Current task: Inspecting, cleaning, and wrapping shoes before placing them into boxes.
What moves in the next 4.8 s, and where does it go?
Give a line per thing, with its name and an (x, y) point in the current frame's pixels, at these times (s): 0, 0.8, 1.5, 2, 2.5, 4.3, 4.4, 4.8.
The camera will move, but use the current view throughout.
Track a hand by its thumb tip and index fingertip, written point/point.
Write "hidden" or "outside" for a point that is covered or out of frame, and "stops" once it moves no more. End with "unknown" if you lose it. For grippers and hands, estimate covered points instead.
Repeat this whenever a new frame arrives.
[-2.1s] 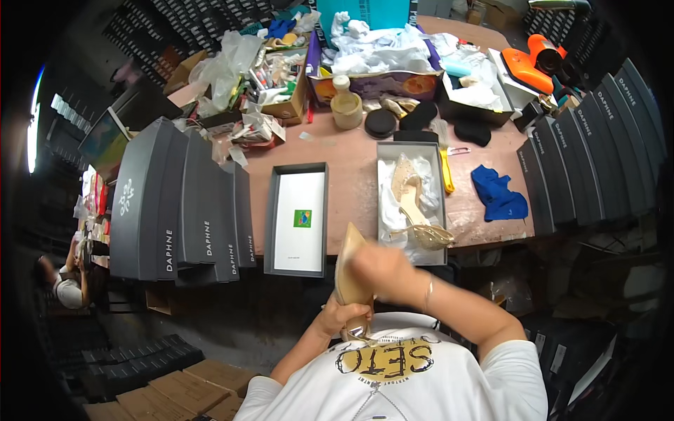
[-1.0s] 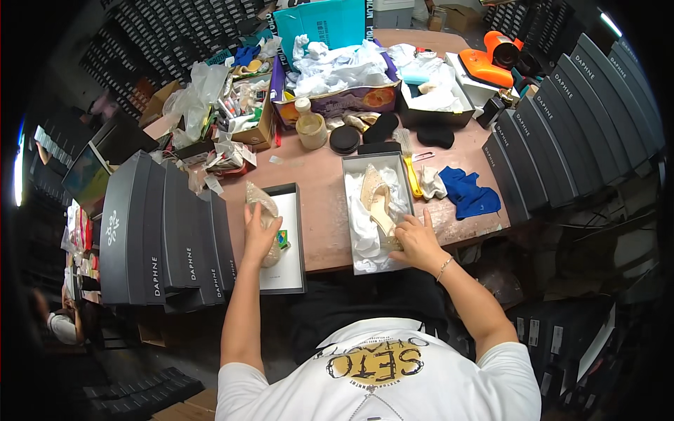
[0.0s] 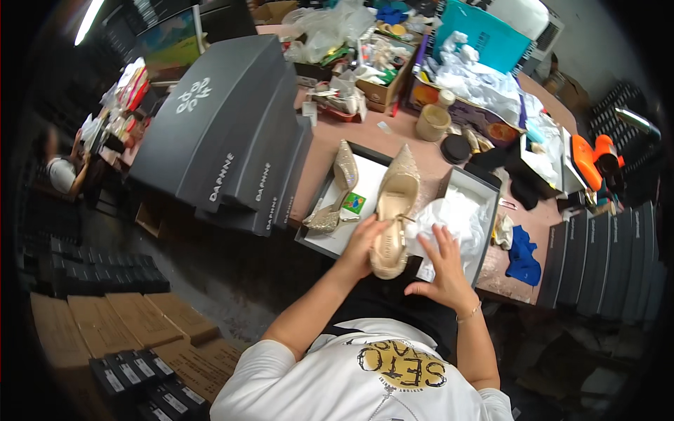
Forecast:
gold glitter high-heeled shoe: (339, 189) (347, 189) (362, 187) (360, 229) (358, 241) (356, 288) (356, 287) (350, 280)
gold glitter high-heeled shoe: (394, 210) (428, 210) (428, 210) (419, 221) (419, 235) (431, 284) (432, 284) (421, 290)
large white tissue paper sheet: (451, 219) (438, 216) (465, 201) (473, 210) stops
left hand: (385, 221)/(394, 214) (345, 229)/(339, 207) (359, 199)/(363, 194) (358, 253)/(365, 229) (351, 263)/(356, 236) (346, 301)/(355, 268) (346, 301)/(355, 268) (345, 294)/(353, 267)
right hand: (406, 290)/(421, 239) (397, 263)/(406, 236) (442, 207)/(465, 184) (386, 234)/(395, 212) (390, 263)/(414, 223) (401, 310)/(405, 298) (401, 310)/(404, 298) (397, 310)/(397, 300)

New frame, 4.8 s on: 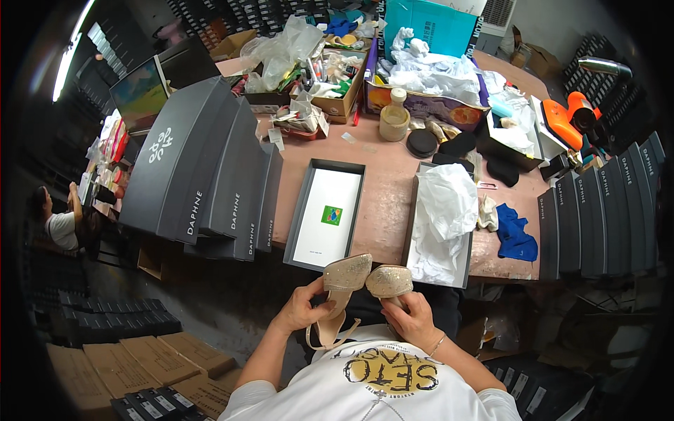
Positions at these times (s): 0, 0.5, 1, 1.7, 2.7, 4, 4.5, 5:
gold glitter high-heeled shoe: (339, 292) (339, 294) (326, 197) (310, 200) stops
gold glitter high-heeled shoe: (390, 288) (393, 286) (386, 255) (366, 309) (354, 263) (358, 264) (356, 269) (364, 266)
left hand: (332, 305)/(336, 278) (334, 304)/(338, 277) (359, 250)/(352, 201) (373, 313)/(388, 291) (363, 235)/(398, 227) (372, 229)/(391, 227) (376, 236)/(401, 234) (382, 246)/(405, 250)
right hand: (387, 313)/(383, 303) (386, 312)/(383, 302) (371, 296)/(374, 277) (393, 304)/(395, 278) (393, 305)/(391, 291) (371, 329)/(373, 320) (381, 312)/(389, 296) (386, 296)/(379, 279)

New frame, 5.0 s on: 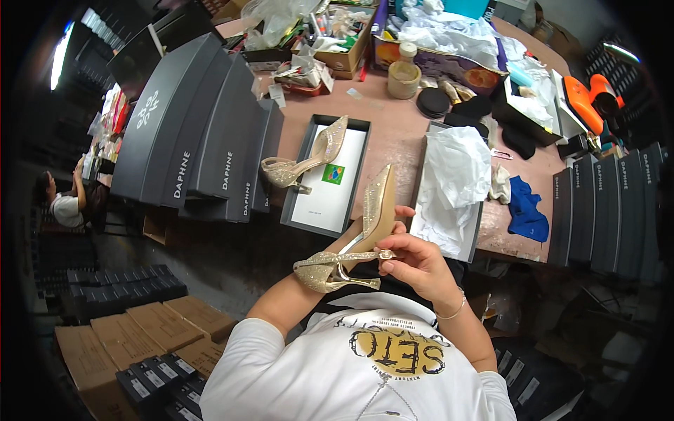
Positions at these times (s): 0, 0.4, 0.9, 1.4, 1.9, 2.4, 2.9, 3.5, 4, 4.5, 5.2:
gold glitter high-heeled shoe: (360, 232) (367, 174) (423, 180) (421, 151) stops
large white tissue paper sheet: (457, 166) (457, 166) (428, 171) (391, 88) stops
thin translucent white wrapping sheet: (444, 226) (444, 226) (444, 226) (461, 177) (415, 211) (396, 225) (397, 249) (362, 166) (392, 195) (400, 197) (423, 207)
left hand: (385, 209)/(410, 215) (374, 141)/(377, 143) (426, 145)/(438, 124) (363, 131)/(358, 86) (389, 187)/(390, 193) (362, 190)/(367, 197) (376, 258)/(389, 221) (359, 180)/(377, 180) (393, 177)/(392, 165) (407, 191)/(403, 180) (393, 209)/(392, 191)
right hand: (384, 265)/(379, 246) (444, 215)/(467, 184) (458, 168)/(461, 147) (473, 200)/(475, 194) (453, 245)/(457, 224) (446, 248)/(450, 246) (450, 248)/(449, 239) (449, 209)/(450, 207) (439, 255)/(441, 245) (427, 222)/(423, 218) (455, 205)/(448, 193)

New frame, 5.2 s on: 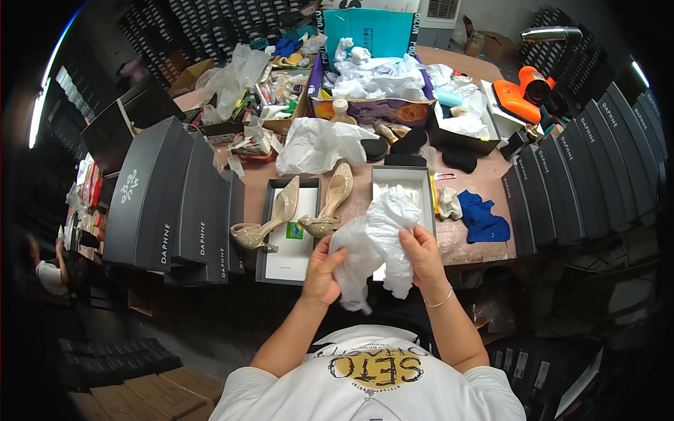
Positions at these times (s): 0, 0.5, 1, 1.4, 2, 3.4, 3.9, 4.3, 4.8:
thin translucent white wrapping sheet: (374, 242) (382, 245) (365, 264) (364, 254) (343, 198) (407, 233) (417, 227) (415, 221) (412, 217)
left hand: (346, 250)/(343, 235) (368, 246)/(371, 229) (350, 241)/(357, 233) (362, 264)/(359, 236) (335, 198)/(335, 168) (357, 89)/(366, 66) (373, 68)/(378, 61) (320, 103)/(321, 101) (327, 90)/(328, 87)
right hand: (399, 232)/(391, 224) (375, 266)/(377, 250) (368, 261)/(373, 249) (379, 237)/(381, 239) (382, 225)/(377, 199) (431, 228)/(428, 231) (439, 224)/(436, 227) (437, 217)/(434, 221) (433, 213)/(430, 216)

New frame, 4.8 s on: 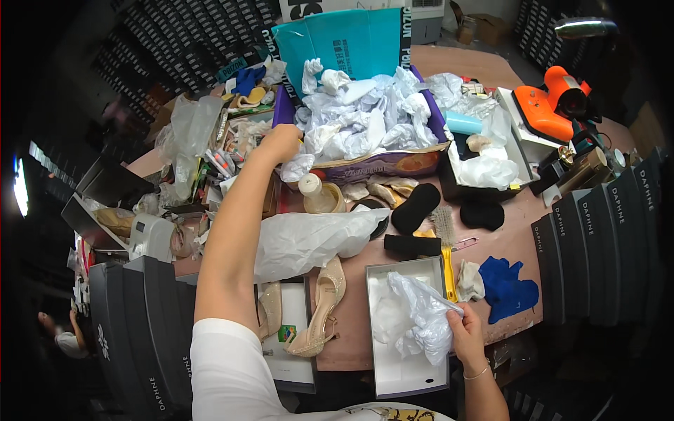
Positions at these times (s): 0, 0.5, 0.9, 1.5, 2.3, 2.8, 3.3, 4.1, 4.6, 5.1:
thin translucent white wrapping sheet: (423, 316) (374, 359) (336, 386) (285, 379) (342, 398) (373, 384) (269, 385) (324, 363) (308, 363) (322, 415)
thin translucent white wrapping sheet: hidden hidden hidden hidden hidden hidden (422, 306) (402, 312) stops
left hand: (298, 143)/(298, 136) (354, 342)/(351, 329) (299, 367)/(298, 358) (260, 363)/(260, 355) (297, 368)/(293, 358) (316, 366)/(324, 357) (243, 371)/(257, 372) (308, 376)/(298, 347) (328, 394)/(328, 374) (328, 408)/(328, 401)
right hand: (450, 311)/(445, 311) (422, 347)/(422, 334) (389, 394)/(386, 386) (370, 407)/(372, 393) (372, 412)/(375, 394) (427, 348)/(411, 348) (451, 296)/(446, 295) (361, 392)/(363, 382) (365, 403)/(353, 397) (357, 414)/(349, 405)

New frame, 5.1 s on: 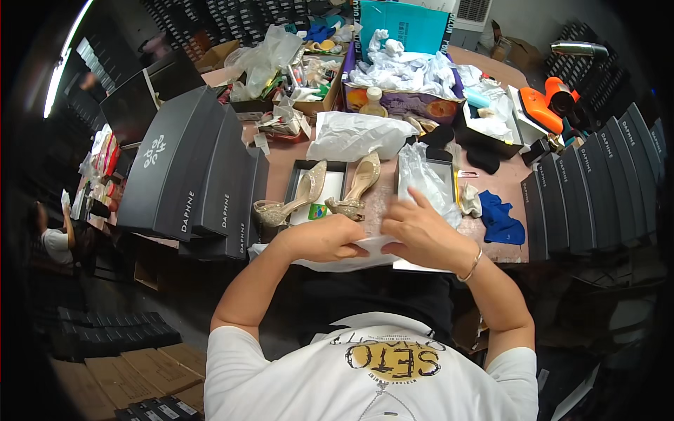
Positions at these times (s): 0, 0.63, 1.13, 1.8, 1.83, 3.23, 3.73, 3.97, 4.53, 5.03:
thin translucent white wrapping sheet: (353, 256) (369, 256) (371, 256) (366, 263) (367, 260) (375, 258) (366, 255) (365, 258) (352, 257) (357, 255)
left hand: (358, 253)/(358, 247) (303, 240)/(316, 242) (296, 234)/(302, 231) (314, 264)/(313, 257) (312, 260)/(312, 255) (307, 267)/(310, 255) (297, 262)/(304, 244) (298, 263)/(306, 243) (298, 261)/(314, 239) (290, 256)/(305, 234)
right hand: (390, 247)/(386, 230) (452, 247)/(454, 243) (445, 254)/(452, 250) (390, 249)/(395, 242) (389, 252)/(395, 244) (469, 235)/(466, 226) (498, 218)/(493, 216) (495, 212)/(490, 208) (383, 246)/(380, 234) (415, 250)/(419, 244)

